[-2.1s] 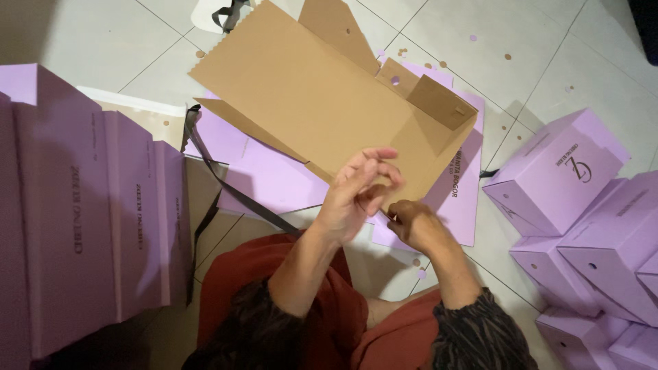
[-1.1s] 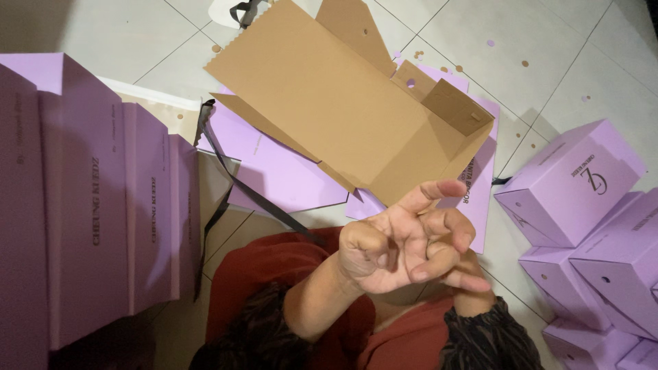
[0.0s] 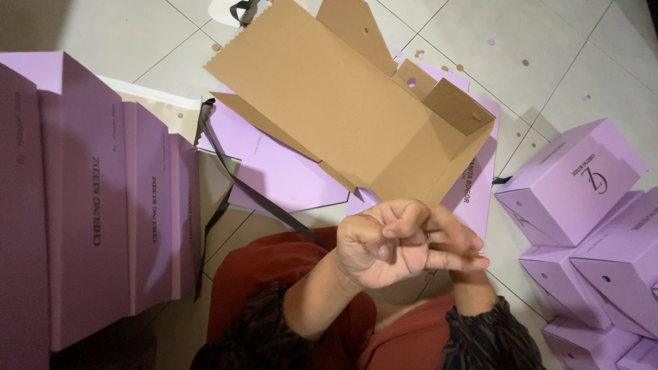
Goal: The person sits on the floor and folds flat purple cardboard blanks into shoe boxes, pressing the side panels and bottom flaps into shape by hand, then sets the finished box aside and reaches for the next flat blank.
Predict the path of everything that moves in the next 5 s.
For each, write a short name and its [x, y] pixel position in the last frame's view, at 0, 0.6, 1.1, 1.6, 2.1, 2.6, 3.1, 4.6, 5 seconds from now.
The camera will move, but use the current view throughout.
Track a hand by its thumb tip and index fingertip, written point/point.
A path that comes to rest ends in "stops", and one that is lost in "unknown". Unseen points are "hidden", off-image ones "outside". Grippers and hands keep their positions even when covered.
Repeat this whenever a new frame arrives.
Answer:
purple cardboard shoe box blank with brown interior: [360, 113] [365, 88] [364, 92] [363, 98] [360, 103] [355, 96] [361, 100] [363, 100] [374, 93]
left hand: [385, 255]/[380, 241] [401, 199]/[379, 174] [408, 193]/[380, 169] [383, 175]/[338, 147] [348, 145]/[323, 137] [346, 143]/[316, 132] [389, 204]/[396, 170] [403, 207]/[400, 202] [422, 218]/[414, 202]
right hand: [413, 208]/[404, 211] [428, 181]/[437, 176] [426, 202]/[434, 183] [439, 199]/[446, 190] [423, 229]/[418, 221] [410, 225]/[406, 216] [408, 207]/[407, 200] [438, 191]/[466, 158] [438, 225]/[476, 162]

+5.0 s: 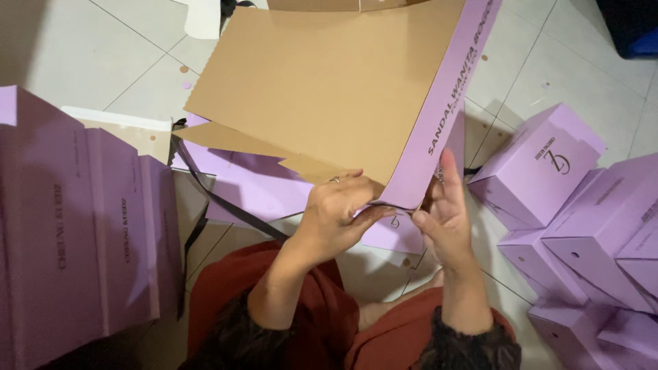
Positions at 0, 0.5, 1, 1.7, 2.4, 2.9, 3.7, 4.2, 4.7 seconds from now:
purple cardboard shoe box blank with brown interior: [337, 98] [333, 97] [312, 95] [304, 123] [309, 118] [324, 99] [325, 112] stops
left hand: [393, 212]/[384, 198] [365, 234]/[377, 222] [379, 215]/[384, 204] [372, 212]/[369, 208] [370, 202]/[367, 205] [369, 196]/[344, 181] [370, 211]/[371, 204] [361, 208]/[365, 214] [355, 222]/[356, 219]
right hand: [414, 218]/[444, 154] [392, 223]/[420, 170] [395, 201]/[407, 172] [380, 221]/[382, 209] [385, 223]/[387, 211] [410, 186]/[419, 179] [390, 208]/[389, 197] [374, 212]/[381, 208] [378, 209]/[376, 203]

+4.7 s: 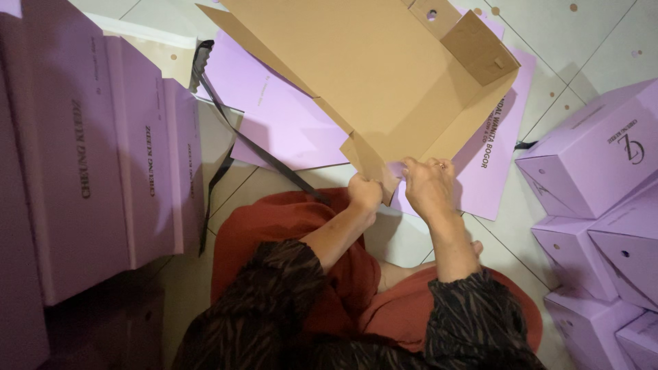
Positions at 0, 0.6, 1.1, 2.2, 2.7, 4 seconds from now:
purple cardboard shoe box blank with brown interior: [368, 60] [370, 62] [371, 64] [370, 60] [382, 46] [396, 54]
left hand: [376, 182]/[377, 178] [382, 183]/[385, 176] [386, 181]/[390, 181] [396, 171]/[389, 160] [398, 143]/[404, 146] [285, 181]/[274, 157]
right hand: [405, 172]/[404, 166] [407, 170]/[401, 164] [407, 171]/[406, 172] [408, 175]/[410, 161] [417, 167]/[424, 152] [467, 236]/[474, 236]

